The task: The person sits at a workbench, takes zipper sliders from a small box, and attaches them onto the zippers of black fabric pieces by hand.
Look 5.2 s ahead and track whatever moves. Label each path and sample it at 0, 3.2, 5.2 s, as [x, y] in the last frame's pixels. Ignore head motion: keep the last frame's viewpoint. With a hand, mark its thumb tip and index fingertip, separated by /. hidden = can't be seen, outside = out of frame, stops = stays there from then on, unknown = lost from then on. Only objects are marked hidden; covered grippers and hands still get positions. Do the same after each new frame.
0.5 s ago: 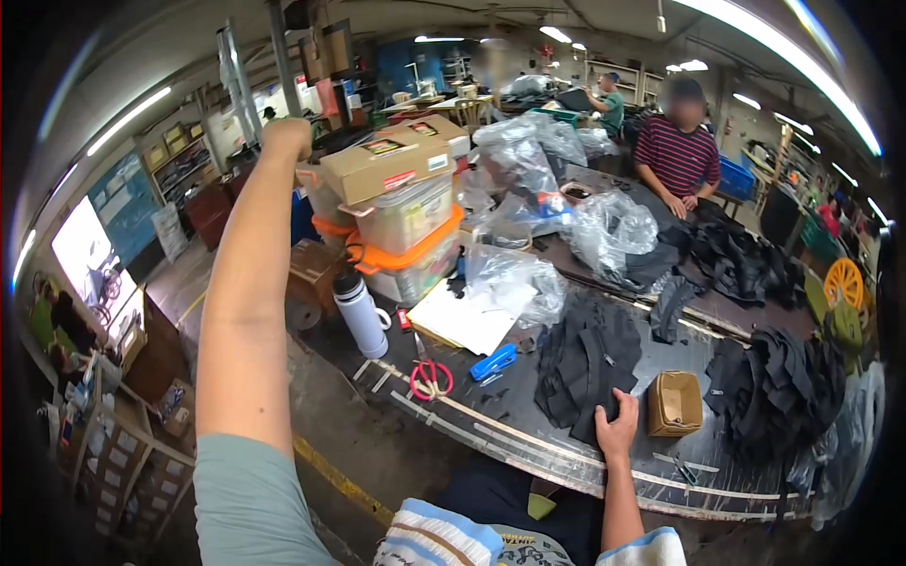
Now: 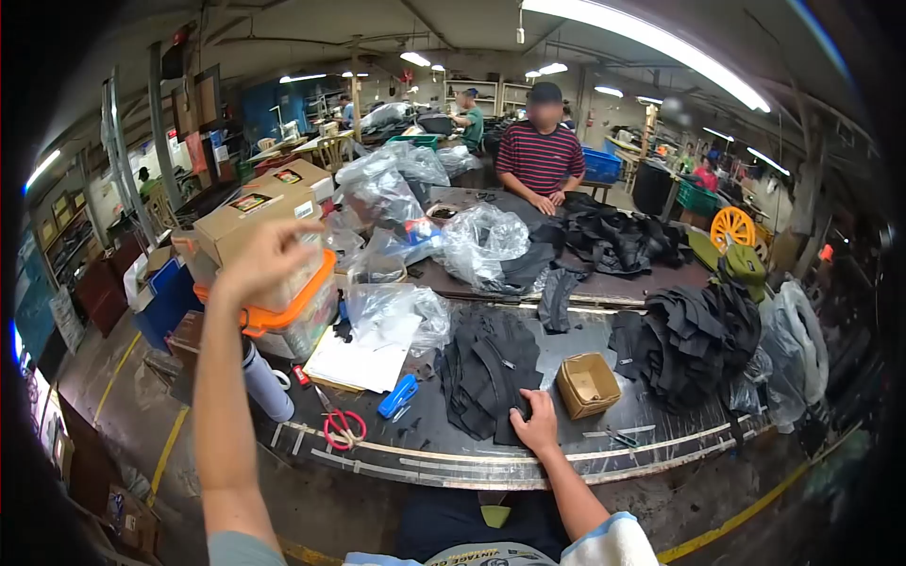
left hand: [307, 253]/[314, 233] [462, 441]/[493, 435] [459, 407]/[478, 384]

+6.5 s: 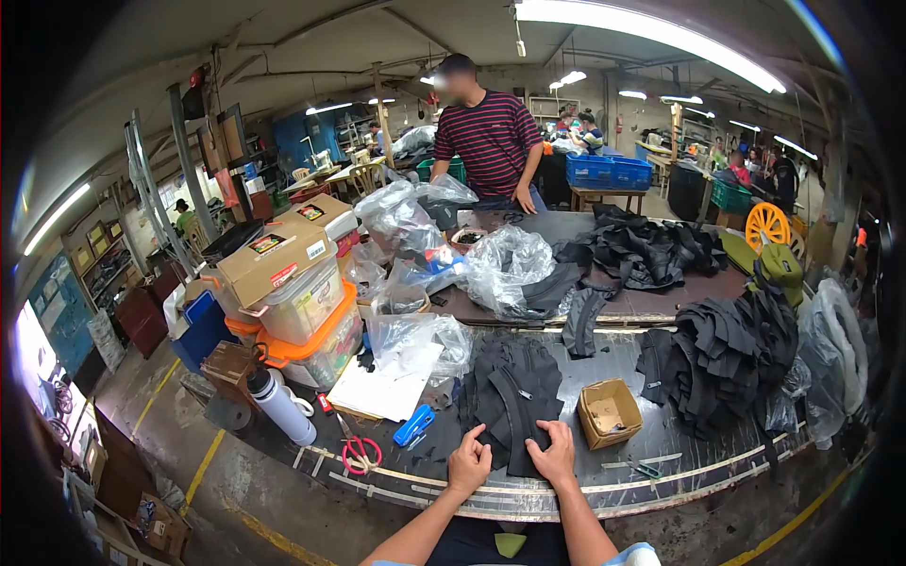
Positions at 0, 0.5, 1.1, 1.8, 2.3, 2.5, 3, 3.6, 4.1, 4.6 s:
left hand: [485, 448]/[482, 428] [483, 445]/[481, 429] [484, 446]/[482, 430] [484, 447]/[481, 430] [362, 325]/[347, 314] [389, 331]/[375, 307] [515, 470]/[498, 433] [514, 471]/[498, 433] [406, 312]/[392, 307] [512, 460]/[517, 445]

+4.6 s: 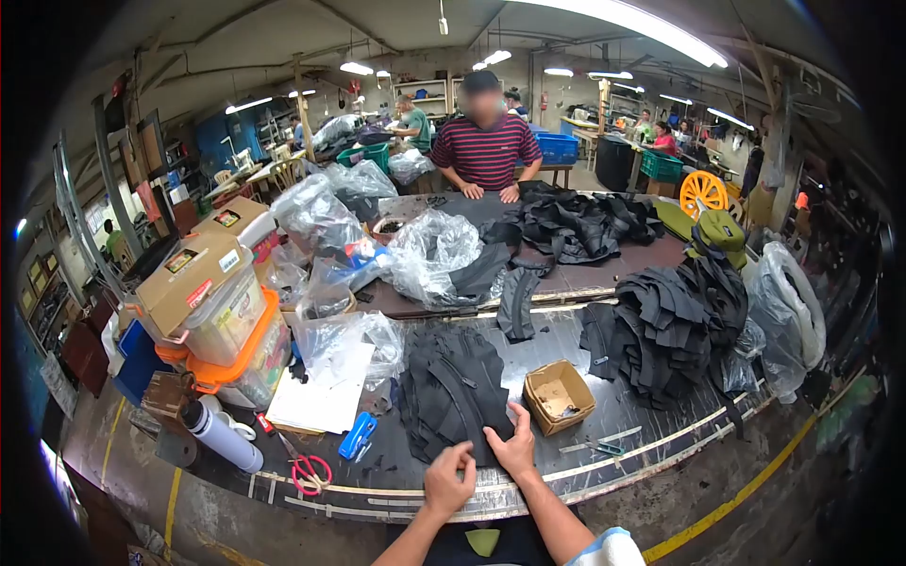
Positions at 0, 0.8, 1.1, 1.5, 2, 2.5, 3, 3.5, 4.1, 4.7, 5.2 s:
black fabric zipper piece: [464, 398] [472, 419] [479, 427] [476, 430] [476, 447] [475, 453] [473, 448] [474, 443] [473, 444] [484, 461] [471, 444]
left hand: [465, 461]/[467, 446] [479, 450]/[480, 440] [485, 458]/[485, 438] [484, 462]/[478, 442] [464, 453]/[466, 439] [463, 464]/[455, 441] [472, 466]/[468, 444] [469, 467]/[463, 440] [467, 467]/[465, 441] [455, 465]/[454, 445] [463, 467]/[462, 444]
right hand: [492, 432]/[503, 413] [489, 454]/[505, 415] [496, 465]/[514, 417] [493, 477]/[506, 435] [499, 462]/[513, 411] [514, 319]/[504, 290] [410, 317]/[399, 283] [428, 360]/[422, 321] [420, 401]/[414, 372] [413, 482]/[409, 454] [363, 321]/[382, 296]

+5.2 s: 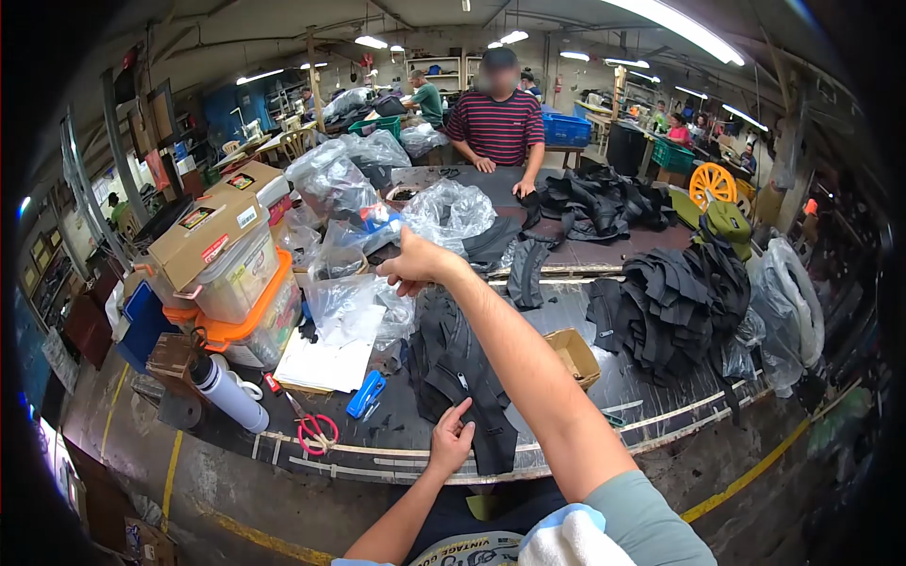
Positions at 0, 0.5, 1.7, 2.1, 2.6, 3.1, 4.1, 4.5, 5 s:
black fabric zipper piece: [478, 406] [479, 406] [513, 382] [533, 390] [702, 269] [670, 300] stops
left hand: [471, 428]/[471, 404] [472, 428]/[472, 402] [500, 420]/[506, 390] [494, 426]/[492, 392] [475, 427]/[465, 393] [475, 427]/[465, 392] [458, 396]/[443, 406] [452, 385]/[437, 398] [482, 433]/[485, 438]
right hand: [383, 274]/[401, 253] [445, 259]/[478, 225] [561, 403]/[553, 383] [557, 396]/[551, 385] [720, 263]/[717, 251] [653, 331]/[680, 294] [517, 402]/[523, 376] [487, 438]/[490, 419] [495, 416]/[489, 419]

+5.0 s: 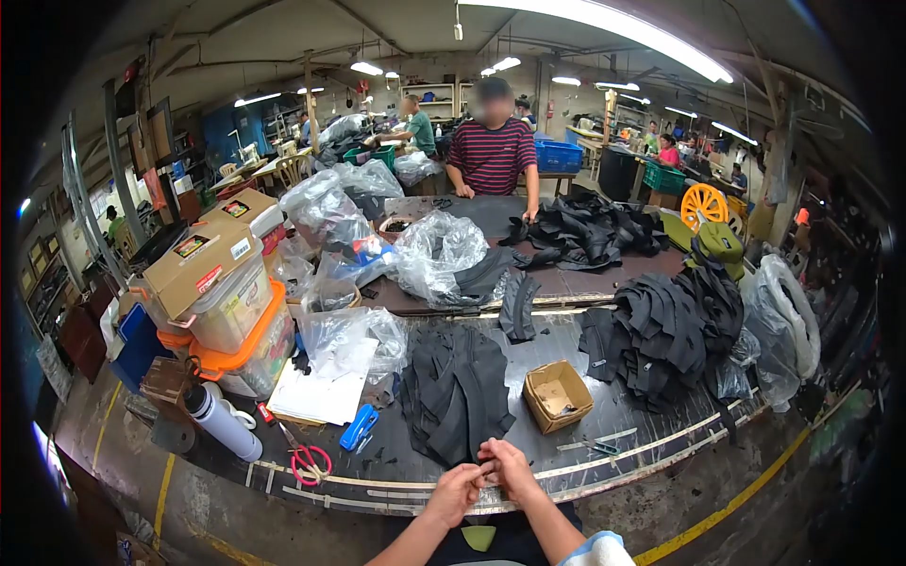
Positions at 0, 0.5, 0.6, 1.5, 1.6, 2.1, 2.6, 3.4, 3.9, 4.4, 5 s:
black fabric zipper piece: [476, 396] [479, 396] [480, 397] [492, 407] [501, 406] [470, 411] [461, 405] [462, 428] [449, 447] [457, 462] [486, 482]
left hand: [475, 467]/[477, 471] [456, 430]/[452, 416] [448, 389]/[430, 371] [473, 423]/[464, 399] [470, 430]/[464, 416] [457, 382]/[460, 379] [433, 370]/[436, 380] [430, 387]/[441, 397] [420, 434]/[426, 444] [433, 433]/[439, 434] [488, 452]/[487, 447]
right hand: [488, 450]/[482, 451] [470, 459]/[491, 436] [469, 463]/[490, 440] [499, 463]/[500, 453] [504, 460]/[504, 451] [488, 472]/[487, 465] [487, 475]/[490, 472] [500, 470]/[500, 464] [460, 435]/[450, 425] [401, 384]/[396, 371] [497, 445]/[493, 449]

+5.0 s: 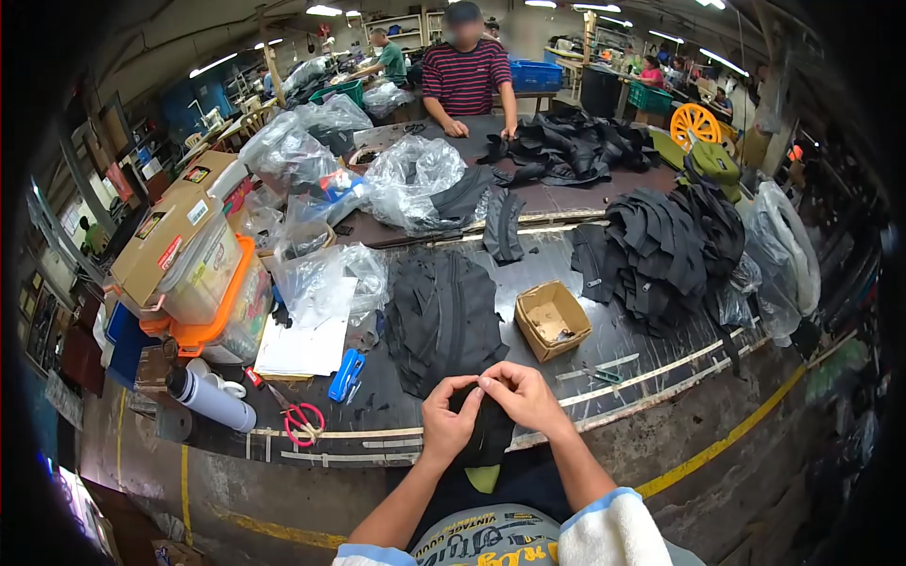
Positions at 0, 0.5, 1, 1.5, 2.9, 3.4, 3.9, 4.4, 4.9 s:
black fabric zipper piece: [483, 422] [492, 424] [470, 419] [468, 415] [458, 421] [477, 423] [485, 426] [480, 433] [483, 423]
small zipper slider: hidden hidden hidden [541, 294] hidden [499, 354] [499, 373] [481, 384] [481, 381]
left hand: [480, 391]/[479, 385] [487, 400]/[481, 391] [462, 382]/[454, 380] [449, 375]/[444, 371] [432, 378]/[435, 368] [474, 386]/[474, 382] [485, 395]/[484, 389] [480, 398]/[479, 392] [467, 386]/[460, 370]
right hand: [489, 383]/[485, 387] [502, 378]/[496, 385] [559, 336]/[564, 330] [549, 302]/[545, 298] [445, 309]/[440, 313] [507, 352]/[496, 347] [501, 365]/[496, 354] [491, 386]/[485, 377] [487, 385]/[483, 374]

